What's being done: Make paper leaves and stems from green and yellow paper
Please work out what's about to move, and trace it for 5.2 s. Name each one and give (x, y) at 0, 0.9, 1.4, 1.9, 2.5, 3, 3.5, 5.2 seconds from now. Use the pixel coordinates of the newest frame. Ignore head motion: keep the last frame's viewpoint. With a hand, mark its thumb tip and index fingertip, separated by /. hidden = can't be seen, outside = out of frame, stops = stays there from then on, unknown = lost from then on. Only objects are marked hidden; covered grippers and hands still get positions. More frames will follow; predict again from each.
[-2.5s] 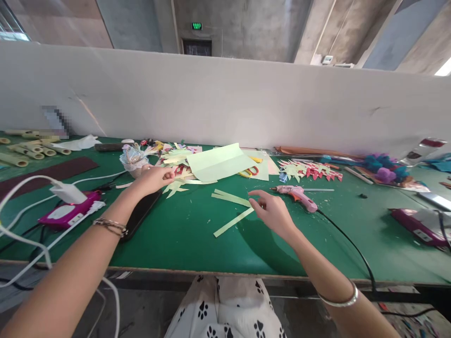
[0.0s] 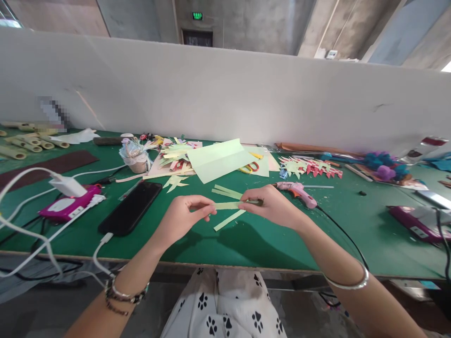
light green paper strip: (227, 206) (233, 198) (233, 203) (225, 220) (217, 211) (216, 212) (216, 212) (213, 215)
left hand: (216, 206)/(216, 212) (206, 201)/(206, 205) (208, 199)/(208, 206) (202, 204)/(200, 201) (217, 219)/(222, 211) (214, 216)/(221, 211) (220, 211)/(228, 205) (258, 164)/(255, 160)
right hand: (238, 206)/(243, 212) (262, 188)/(261, 194) (263, 191)/(264, 201) (257, 200)/(253, 204) (248, 167)/(243, 170) (267, 163)/(270, 162) (273, 160)/(276, 160) (271, 154)/(271, 157)

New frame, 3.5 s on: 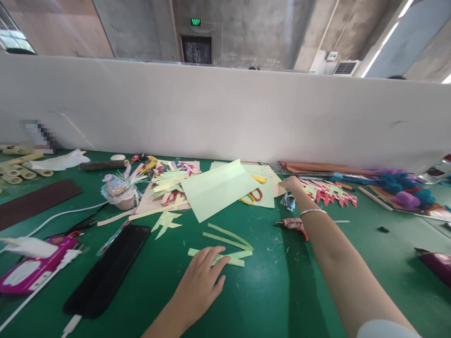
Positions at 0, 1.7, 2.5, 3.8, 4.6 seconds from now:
large yellow paper sheet: hidden (272, 186) (276, 184) (274, 179) (273, 175)
left hand: (221, 273)/(231, 261) (263, 192)/(259, 186) (274, 185)/(269, 186) (275, 181)/(267, 185) (271, 185)/(268, 179)
right hand: (279, 184)/(282, 183) (277, 180)/(278, 182) (275, 181)/(274, 182) (272, 176)/(278, 180) (278, 174)/(279, 179)

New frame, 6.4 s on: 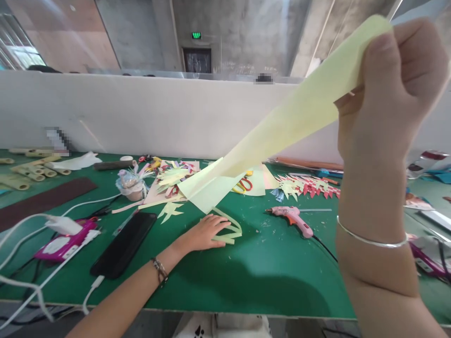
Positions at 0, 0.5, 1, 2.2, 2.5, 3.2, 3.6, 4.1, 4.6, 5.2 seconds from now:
light green paper strip: (220, 238) hidden hidden (216, 217) stops
light green paper strip: (228, 236) hidden hidden (214, 223) (214, 223) (214, 223) (214, 223) (214, 223) (214, 223) hidden
light green paper strip: (228, 217) hidden hidden (228, 208) stops
light green paper strip: (230, 226) hidden hidden (223, 212) stops
large yellow paper sheet: (285, 122) (221, 217) (253, 270) (221, 282) (219, 269) (222, 274) (222, 274) (222, 274) (226, 273) (221, 222)
creased light green paper sheet: (210, 191) (210, 191) (210, 191) (210, 191) (215, 184) (209, 176) (220, 150) (234, 160) (237, 166) (241, 174)
right hand: (383, 38)/(371, 74) (303, 106)/(282, 135) (333, 286)/(327, 289) (289, 289)/(277, 291) (281, 288)/(270, 290) (291, 256)/(272, 243) (248, 168)/(244, 172) (256, 166)/(253, 167) unknown

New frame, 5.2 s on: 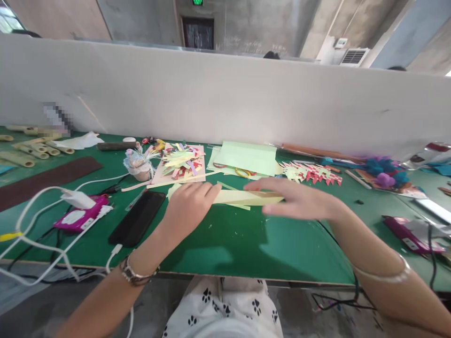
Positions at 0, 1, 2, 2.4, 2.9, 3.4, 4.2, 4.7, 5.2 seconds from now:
large yellow paper sheet: (231, 197) (240, 238) (243, 235) (239, 237) (221, 229) (213, 226) (220, 225) (222, 220) (221, 224)
left hand: (208, 192)/(216, 190) (219, 236)/(220, 241) (237, 251)/(237, 229) (234, 229)/(233, 208) (225, 210)/(219, 219) (239, 210)/(230, 217) (247, 202)/(236, 215) (247, 202)/(234, 215) (244, 202)/(233, 215)
right hand: (260, 206)/(248, 190) (258, 228)/(260, 236) (253, 223)/(256, 219) (256, 219)/(255, 225) (262, 212)/(263, 216) (257, 205)/(256, 207) (266, 202)/(278, 223) (272, 199)/(283, 219) (270, 198)/(265, 209)

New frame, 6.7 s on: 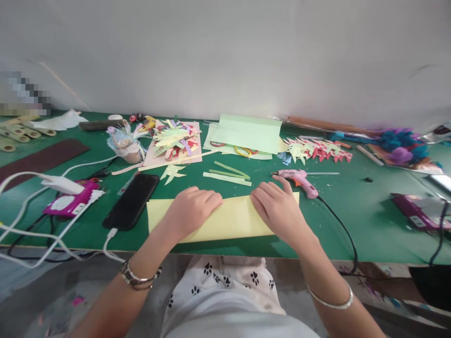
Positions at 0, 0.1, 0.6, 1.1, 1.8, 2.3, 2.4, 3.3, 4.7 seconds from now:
large yellow paper sheet: (225, 218) (230, 219) (241, 220) (237, 219) (237, 216) (231, 218) (231, 219) (234, 212) (238, 203)
left hand: (220, 201)/(212, 209) (224, 203)/(217, 211) (222, 203)/(215, 211) (221, 205)/(207, 211) (232, 200)/(228, 207) (229, 198)/(228, 205) (228, 199)/(226, 205) (228, 201)/(230, 197) (196, 195)/(197, 197)
right hand: (254, 195)/(254, 204) (244, 198)/(246, 206) (246, 200)/(247, 209) (245, 202)/(247, 208) (246, 199)/(247, 208) (242, 199)/(245, 209) (241, 199)/(244, 208) (237, 195)/(241, 200) (253, 187)/(253, 192)

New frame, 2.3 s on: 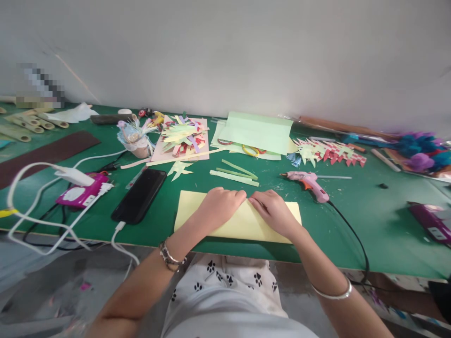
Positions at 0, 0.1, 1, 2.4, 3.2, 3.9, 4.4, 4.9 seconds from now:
large yellow paper sheet: (238, 218) (238, 219) (240, 211) (247, 203) (259, 216) (256, 214) (244, 221) (235, 223)
left hand: (237, 198)/(235, 205) (236, 198)/(233, 204) (234, 200)/(237, 196) (205, 193)/(204, 194) (213, 191)/(204, 212) (210, 191)/(191, 213) (213, 197)/(215, 184) (210, 202)/(208, 208)
right hand: (251, 200)/(253, 209) (249, 199)/(252, 208) (244, 194)/(248, 200) (263, 188)/(261, 193) (239, 189)/(238, 199) (241, 190)/(243, 200) (234, 198)/(239, 204) (242, 201)/(244, 208)

